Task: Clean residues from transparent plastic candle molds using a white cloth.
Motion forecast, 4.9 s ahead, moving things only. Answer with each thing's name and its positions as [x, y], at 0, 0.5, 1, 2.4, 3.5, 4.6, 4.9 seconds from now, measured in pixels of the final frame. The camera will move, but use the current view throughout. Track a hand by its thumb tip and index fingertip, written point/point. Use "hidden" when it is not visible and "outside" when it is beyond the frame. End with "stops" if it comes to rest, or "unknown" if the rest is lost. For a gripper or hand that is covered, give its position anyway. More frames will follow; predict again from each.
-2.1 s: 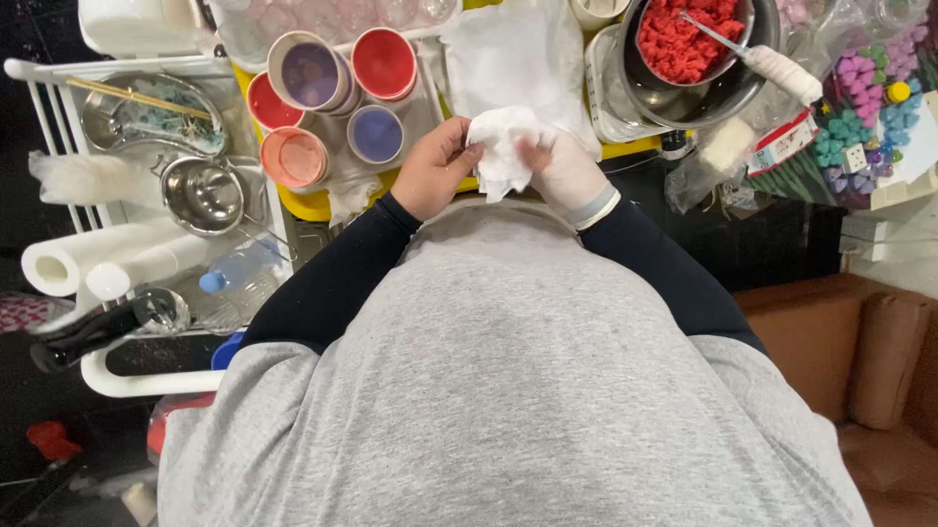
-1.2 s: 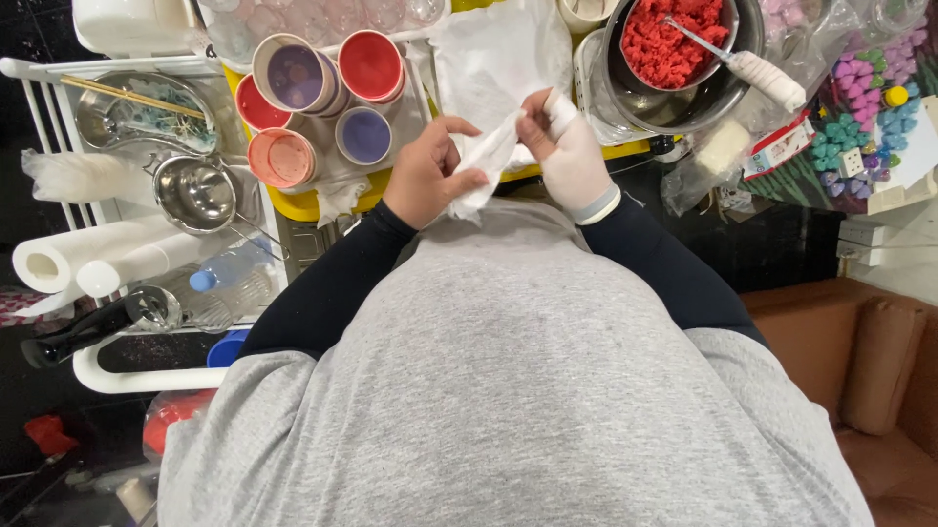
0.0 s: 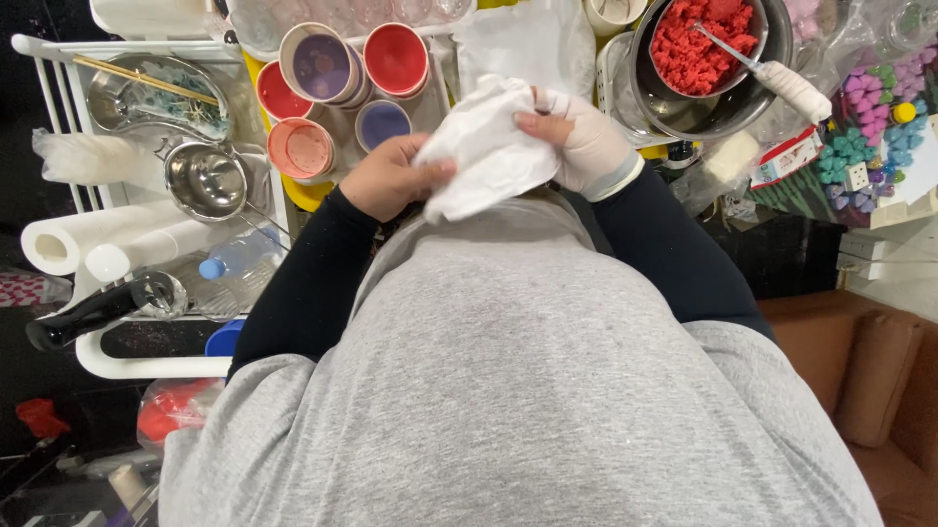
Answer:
white wiping cloth: [484, 151] [502, 136] [466, 144] [481, 148] [516, 159] [503, 135] [503, 124]
left hand: [449, 166]/[462, 157] [470, 130]/[465, 123] [413, 116]/[378, 71] [479, 153]/[480, 138] [434, 0]/[420, 6] [506, 160]/[459, 81] [519, 175]/[478, 94]
right hand: [520, 117]/[495, 99] [536, 73]/[509, 43] [516, 105]/[525, 44] [480, 123]/[469, 121] [519, 152]/[505, 137] [488, 136]/[472, 117] [502, 127]/[470, 131]

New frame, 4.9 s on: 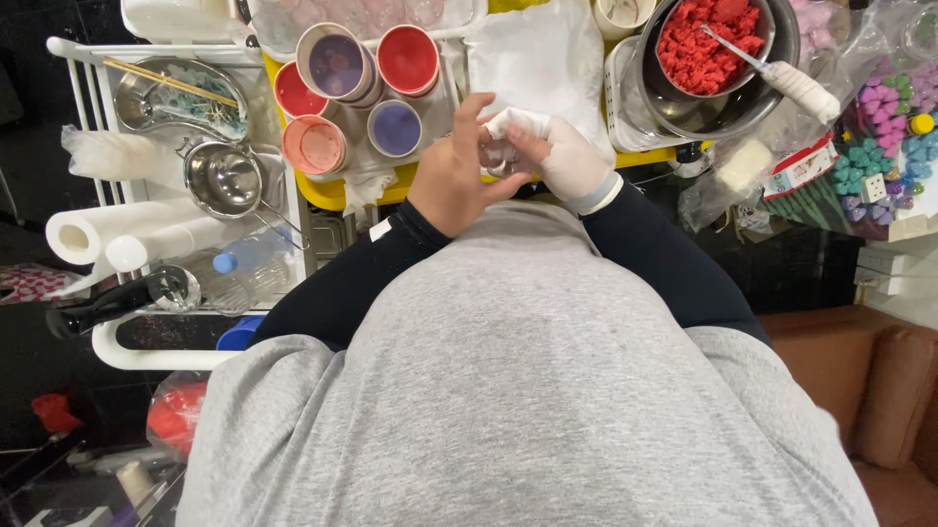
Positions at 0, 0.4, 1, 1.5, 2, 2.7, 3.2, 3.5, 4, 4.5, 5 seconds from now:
white wiping cloth: [513, 126] [508, 144] [531, 148] [499, 168] [489, 156] [443, 173] [514, 126] [465, 118] [511, 100] [515, 148] [556, 108]
clear plastic candle mold: [497, 152] [517, 162] [508, 171] [477, 143] [452, 138] [445, 127] [440, 119] [444, 109] [436, 111] [486, 142] [453, 109]
left hand: [527, 177]/[489, 96] [543, 192]/[492, 103] [543, 200]/[516, 103] [500, 167]/[465, 91] [468, 129]/[407, 65] [403, 92]/[447, 62] [398, 90]/[404, 43] [468, 124]/[418, 48] [465, 147]/[391, 55] [505, 159]/[501, 118] [422, 103]/[461, 64]
right hand: [512, 129]/[480, 132] [544, 120]/[489, 137] [561, 114]/[489, 141] [517, 120]/[461, 135] [483, 138]/[481, 167] [452, 169]/[420, 146] [515, 127]/[500, 96] [478, 136]/[456, 73] [517, 114]/[498, 79] [528, 119]/[485, 111] [569, 106]/[547, 76]

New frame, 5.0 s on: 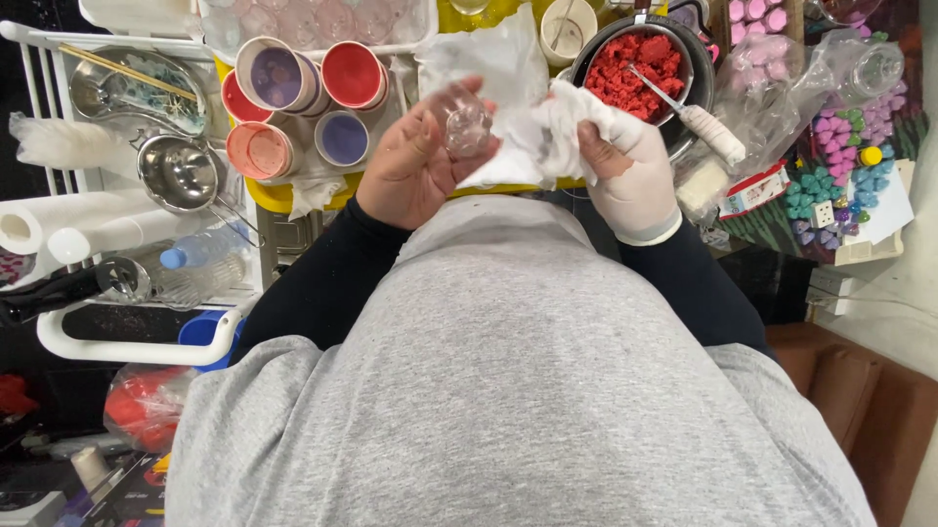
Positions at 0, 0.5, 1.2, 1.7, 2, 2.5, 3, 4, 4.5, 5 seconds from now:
white wiping cloth: [564, 129] [544, 124] [539, 125] [509, 156] [546, 140] [506, 155] [548, 148] [549, 151] [533, 168] [521, 174]
clear plastic candle mold: [463, 124] [494, 144] [497, 145] [494, 157] [504, 155] [495, 159] [501, 158] [450, 100] [441, 55] [449, 64]
left hand: [435, 118]/[472, 80] [456, 127]/[509, 106] [460, 133]/[504, 111] [477, 144]/[508, 134] [472, 139]/[512, 121] [478, 140]/[511, 127] [469, 133]/[515, 122] [465, 113]/[433, 33] [455, 83]/[429, 8] [368, 5]/[360, 9]
right hand: [578, 127]/[556, 97] [558, 134]/[556, 72] [577, 131]/[545, 92] [525, 164]/[511, 140] [550, 110]/[538, 96] [526, 171]/[505, 144] [557, 118]/[551, 99] [563, 127]/[543, 119] [544, 149]/[526, 146] [538, 152]/[521, 150]

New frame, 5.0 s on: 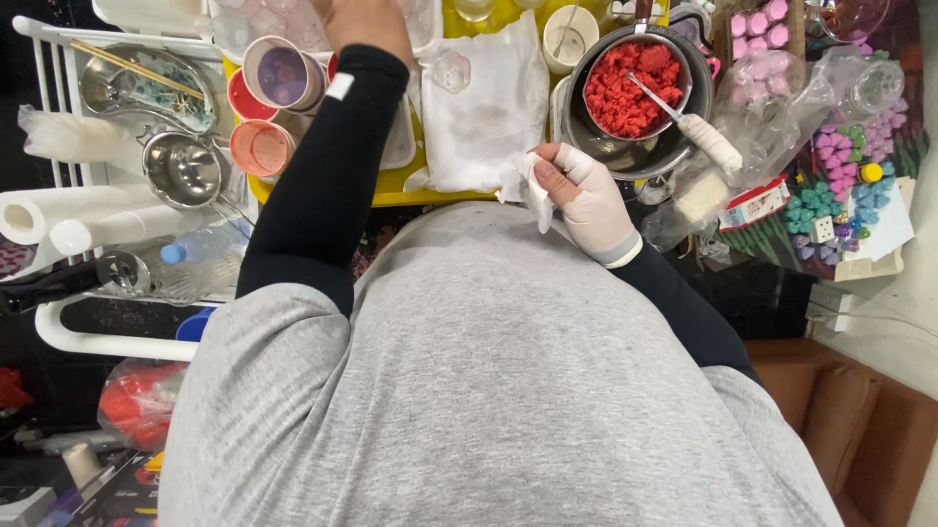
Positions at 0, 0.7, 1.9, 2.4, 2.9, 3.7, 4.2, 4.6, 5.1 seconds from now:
white wiping cloth: [525, 186] [533, 185] [529, 162] [515, 152] [545, 172] [507, 178] [520, 194] [581, 148] [543, 215]
clear plastic candle mold: hidden hidden [491, 170] [526, 192] [534, 196] [476, 167] [494, 186] [493, 174] [490, 203]
left hand: [379, 15]/[371, 18] [364, 18]/[349, 15] [510, 203]/[496, 162] [520, 217]/[526, 164] [539, 226]/[531, 173] [497, 173]/[512, 129] [504, 213]/[524, 143] [504, 209]/[509, 149] [490, 244]/[507, 185]
right hand: [542, 165]/[525, 163] [543, 168]/[527, 166] [553, 150]/[526, 130] [537, 131]/[496, 150] [596, 141]/[504, 176] [497, 185]/[481, 149] [516, 204]/[506, 203] [569, 149]/[558, 120] [526, 212]/[502, 168]

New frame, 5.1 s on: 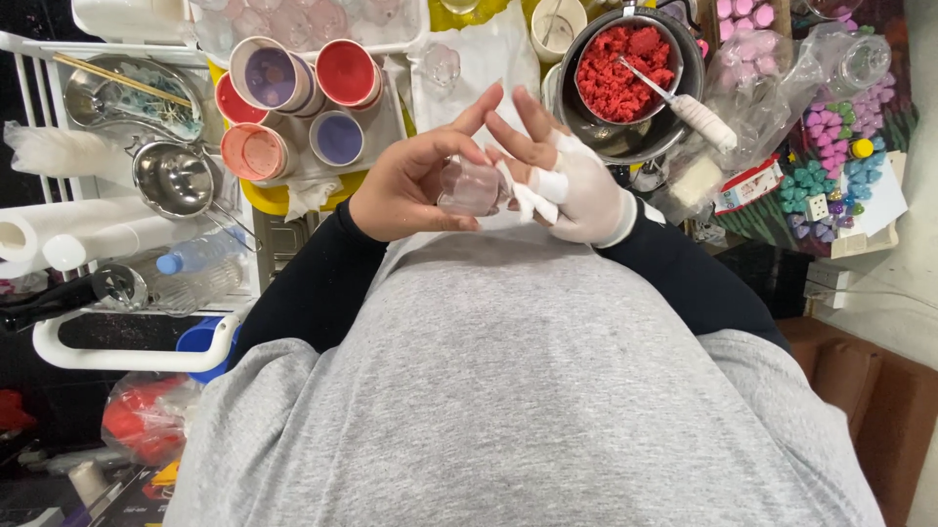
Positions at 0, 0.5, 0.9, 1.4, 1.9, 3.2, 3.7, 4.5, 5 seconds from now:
white wiping cloth: [528, 196] [526, 147] [541, 123] [505, 137] [515, 150] [459, 176] [487, 202] [530, 142] [531, 122]
clear plastic candle mold: [472, 186] [488, 202] [477, 188] [474, 155] [455, 118] hidden [465, 168] [475, 144] [496, 149]
left hand: [475, 228]/[488, 166] [479, 239]/[498, 190] [479, 225]/[498, 170] [490, 173]/[464, 75] [475, 158]/[454, 96] [478, 160]/[478, 123] [461, 180]/[491, 146] [467, 168]/[471, 113] [468, 149]/[499, 106]
right hand: [511, 194]/[482, 150] [515, 146]/[493, 99] [535, 123]/[522, 79] [498, 162]/[469, 110] [492, 150]/[487, 132] [460, 173]/[430, 135] [484, 199]/[460, 180] [528, 151]/[519, 133] [537, 145]/[533, 135]

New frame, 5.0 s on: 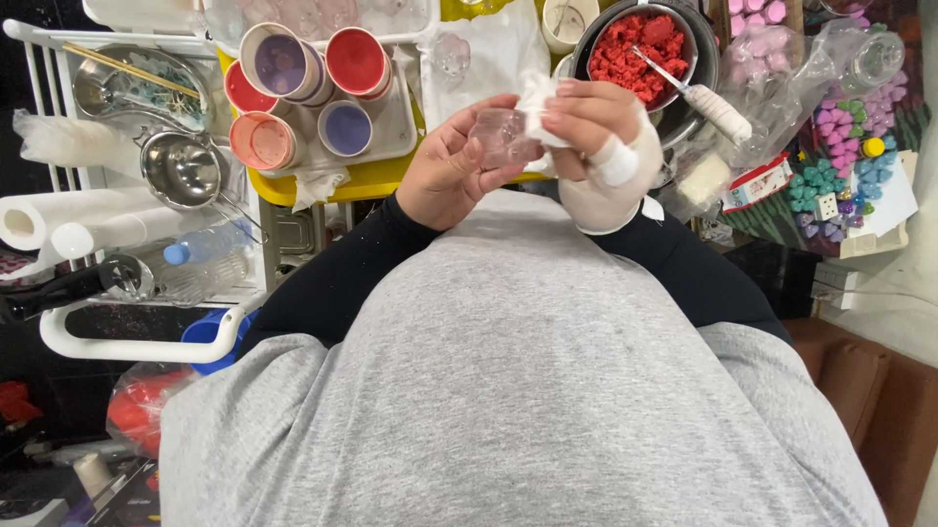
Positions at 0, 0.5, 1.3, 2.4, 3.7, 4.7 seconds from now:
white wiping cloth: [539, 110] [536, 132] [529, 117] [505, 131] [565, 185] [565, 181]
clear plastic candle mold: [503, 138] [501, 150] [498, 142] [484, 142] [480, 53] [474, 53]
left hand: [475, 137]/[507, 95] [476, 142]/[513, 118] [464, 134]/[497, 106] [469, 123]/[514, 117] [496, 76]/[474, 30] [425, 1]/outside
right hand: [545, 134]/[542, 123] [514, 171]/[508, 175] [528, 139]/[532, 128] [515, 175]/[500, 146] [557, 182]/[567, 168] [564, 168]/[568, 156]

